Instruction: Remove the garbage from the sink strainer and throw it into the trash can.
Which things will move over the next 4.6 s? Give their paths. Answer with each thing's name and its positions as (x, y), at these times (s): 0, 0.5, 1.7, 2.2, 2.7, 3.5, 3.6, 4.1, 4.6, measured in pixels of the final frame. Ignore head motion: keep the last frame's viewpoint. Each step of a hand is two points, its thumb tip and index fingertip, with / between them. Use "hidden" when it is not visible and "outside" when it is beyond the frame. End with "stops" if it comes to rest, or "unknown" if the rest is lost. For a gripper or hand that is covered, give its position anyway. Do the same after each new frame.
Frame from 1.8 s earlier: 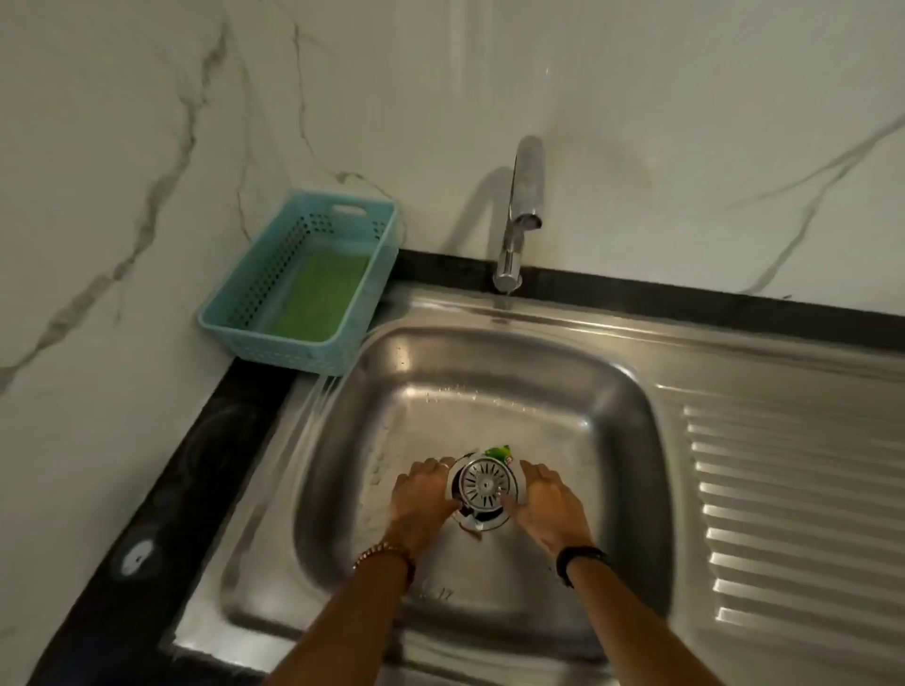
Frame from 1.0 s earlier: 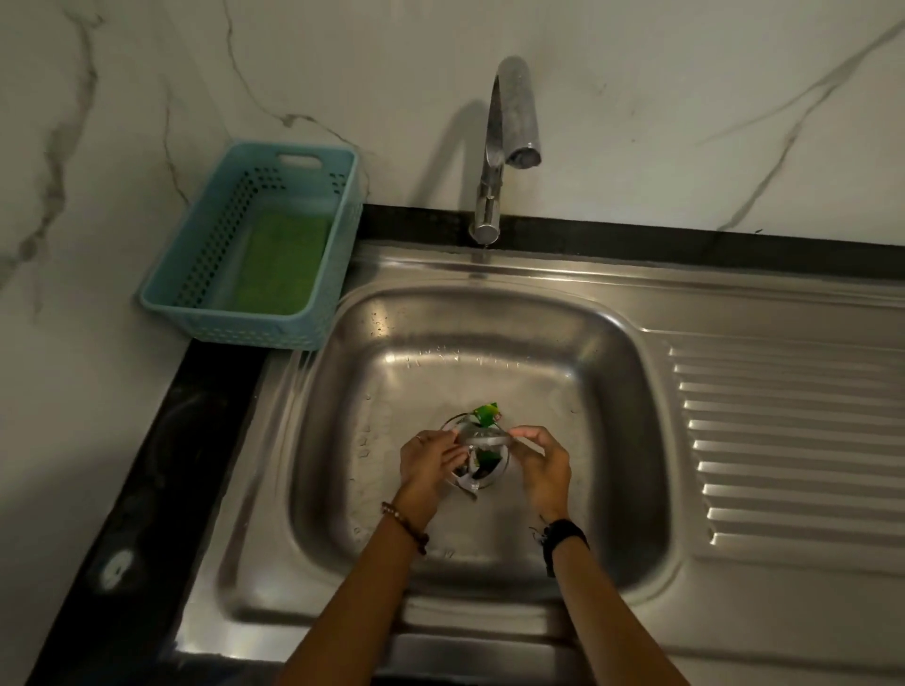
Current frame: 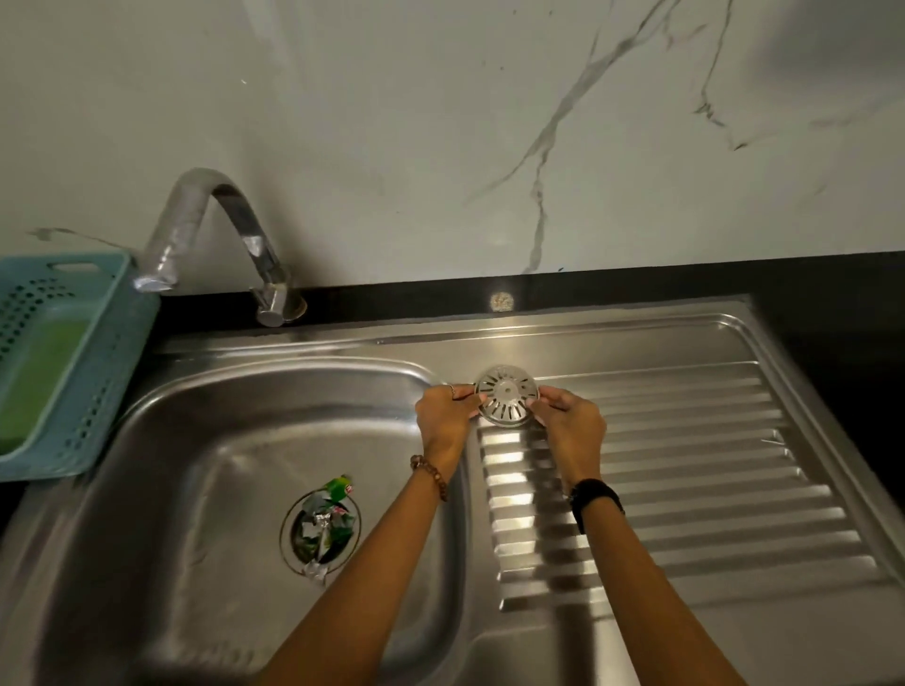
green and silver wrapper scraps: (322, 526) (322, 526) (316, 502) (234, 549) outside outside outside hidden hidden
left hand: (483, 395)/(476, 391) (464, 411)/(463, 406) (294, 473)/(304, 477) (194, 547)/(179, 548) outside outside outside outside unknown
right hand: (530, 400)/(534, 387) (523, 389)/(529, 378) (340, 518)/(344, 515) (293, 538)/(286, 547) outside outside outside outside unknown

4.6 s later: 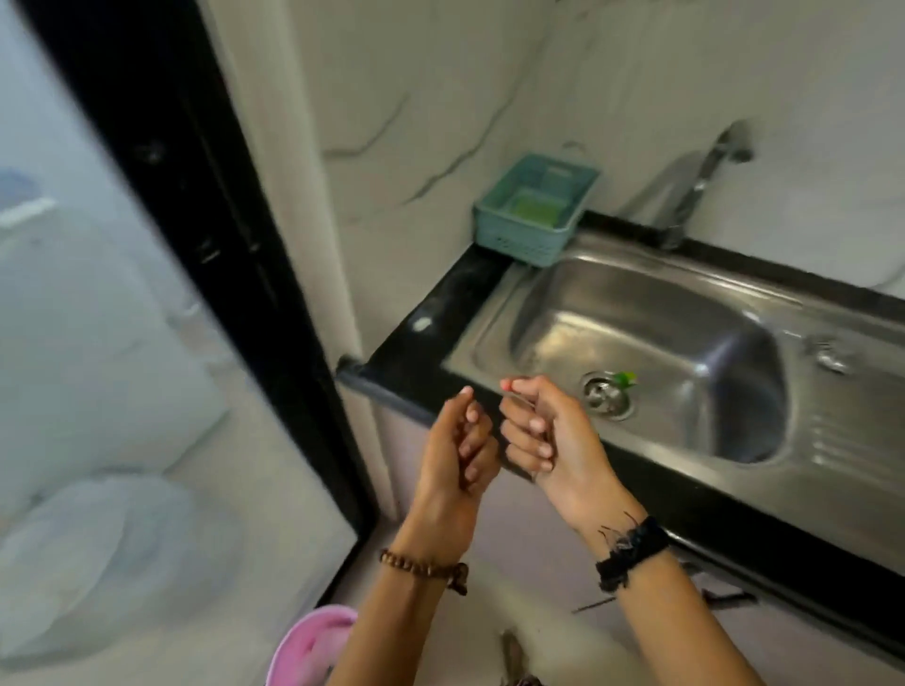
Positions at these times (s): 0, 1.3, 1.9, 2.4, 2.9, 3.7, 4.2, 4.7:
green and yellow wrapper scraps: (624, 379) (621, 391) (591, 346) (302, 592) (318, 669) hidden hidden hidden
left hand: (472, 396)/(473, 430) (595, 394)/(593, 387) (573, 350)/(584, 348) (286, 623)/(282, 619) outside/(309, 680) (336, 434)/(345, 459) (608, 345)/(607, 351) (603, 409)/(593, 400)
right hand: (512, 385)/(504, 393) (629, 382)/(626, 382) (604, 343)/(605, 336) (310, 599)/(316, 593) (330, 652)/(326, 653) (368, 428)/(364, 436) (664, 343)/(658, 349) (612, 382)/(614, 391)

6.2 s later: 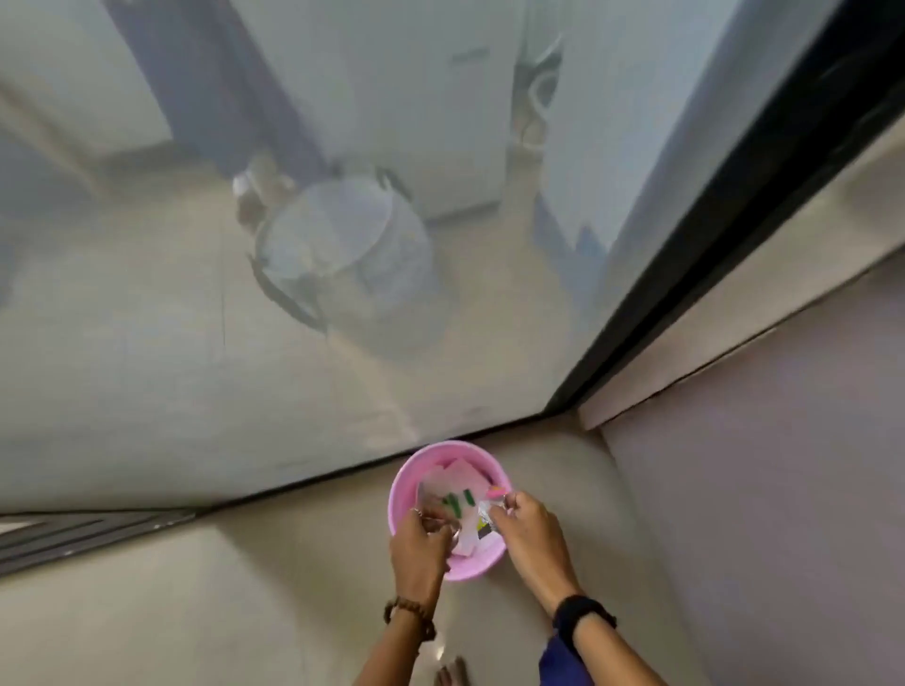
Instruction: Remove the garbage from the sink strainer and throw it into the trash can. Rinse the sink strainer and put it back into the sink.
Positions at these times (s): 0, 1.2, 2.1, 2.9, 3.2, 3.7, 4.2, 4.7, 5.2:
small grey and white scraps: hidden hidden outside hidden (574, 545) (453, 508) hidden hidden hidden

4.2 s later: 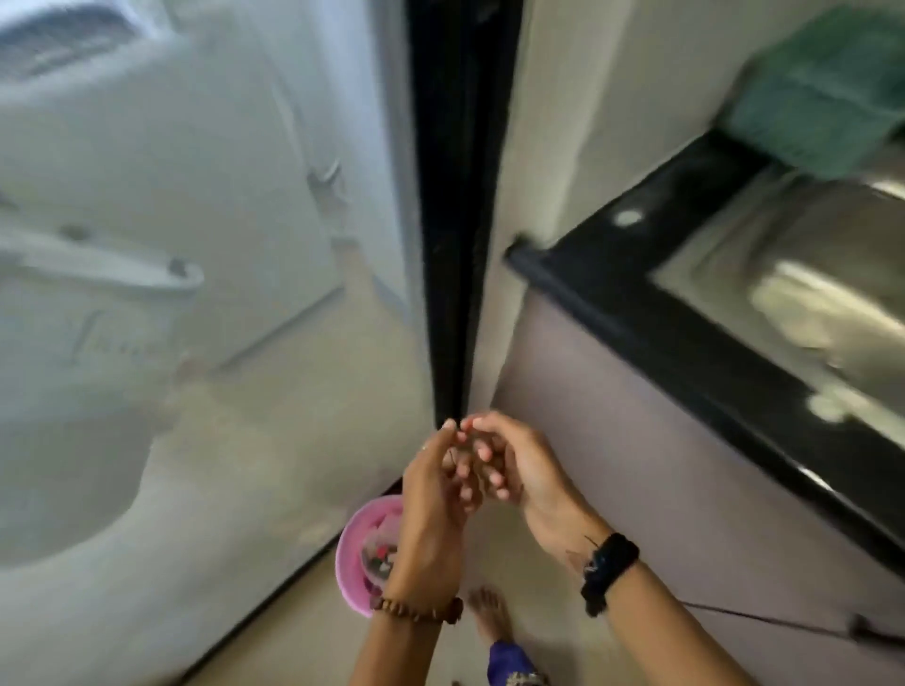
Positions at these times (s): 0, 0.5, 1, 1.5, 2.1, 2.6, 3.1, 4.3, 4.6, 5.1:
left hand: (464, 421)/(501, 453) outside outside outside outside outside outside outside outside outside
right hand: (470, 420)/(457, 435) outside outside outside outside outside outside outside outside outside

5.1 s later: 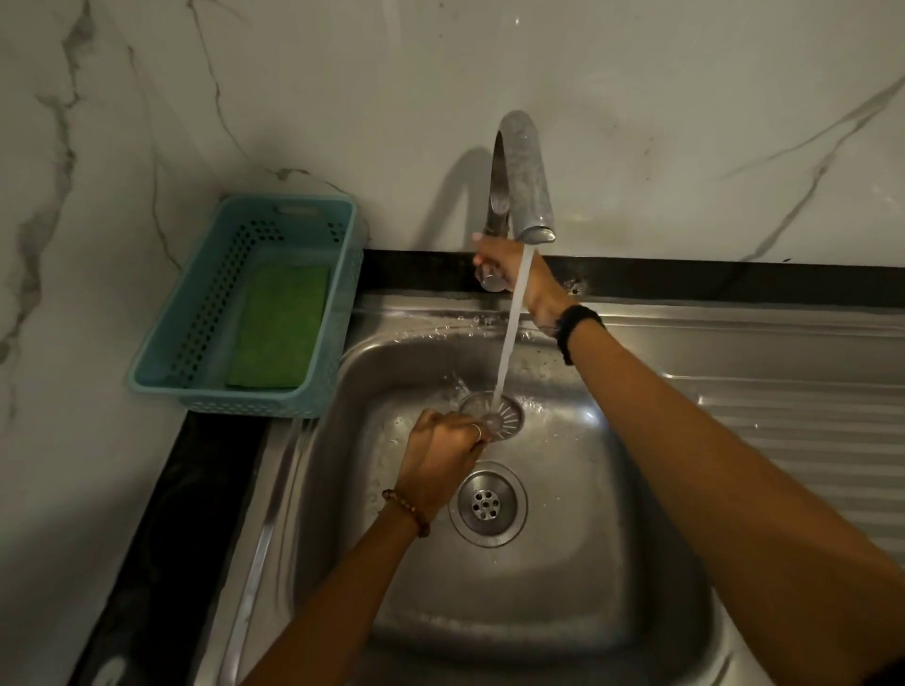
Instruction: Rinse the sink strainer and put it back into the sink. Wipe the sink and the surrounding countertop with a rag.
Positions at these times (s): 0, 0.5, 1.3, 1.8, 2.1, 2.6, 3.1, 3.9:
round metal sink strainer: (493, 417) (504, 446) (492, 504) (488, 502) stops
green rag: (279, 325) (279, 325) (279, 325) (279, 325) (279, 325) (279, 325) (260, 303) (475, 473)
left hand: (491, 433)/(499, 426) (482, 486)/(490, 431) (448, 521)/(458, 494) (467, 502)/(471, 496) (479, 517)/(470, 468) (211, 329)/(212, 291) (216, 344)/(212, 295) (462, 478)/(509, 477)
right hand: (471, 242)/(464, 264) (513, 447)/(514, 445) (501, 517)/(505, 502) (499, 494)/(505, 492) (466, 517)/(465, 497) (263, 311)/(266, 306) (264, 317)/(268, 307) (500, 453)/(511, 399)

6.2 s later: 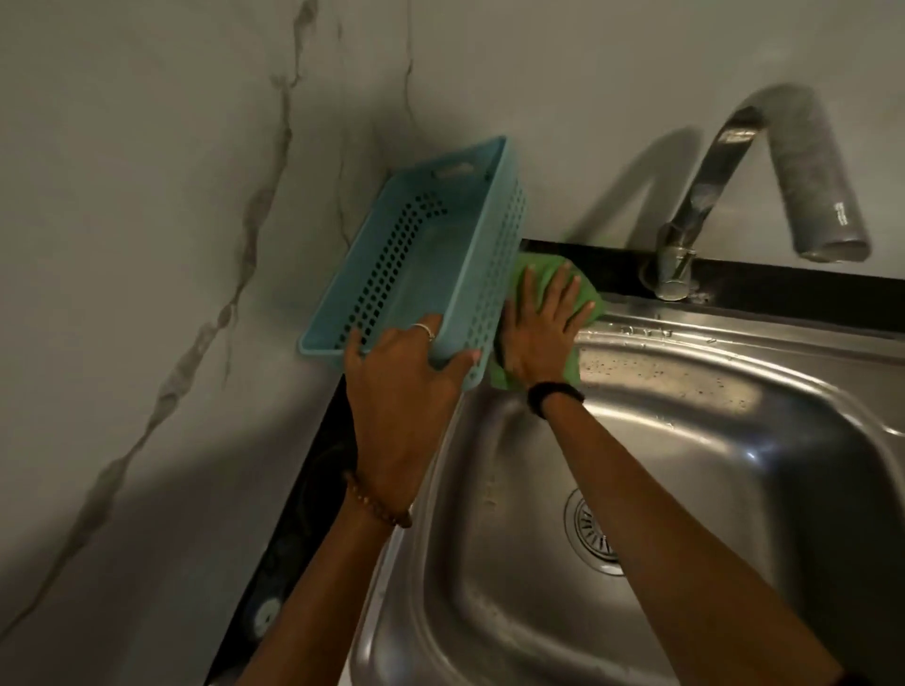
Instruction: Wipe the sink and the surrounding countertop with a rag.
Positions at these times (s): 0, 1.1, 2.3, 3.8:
green rag: (547, 304) (592, 355) (763, 364) (862, 403)
teal plastic basket: (421, 263) (424, 280) (411, 290) (411, 290)
left hand: (472, 359)/(430, 331) (482, 374)/(462, 359) (576, 385)/(553, 299) (699, 428)/(730, 349)
right hand: (512, 300)/(544, 266) (583, 358)/(594, 314) (718, 366)/(763, 324) (863, 392)/(880, 356)

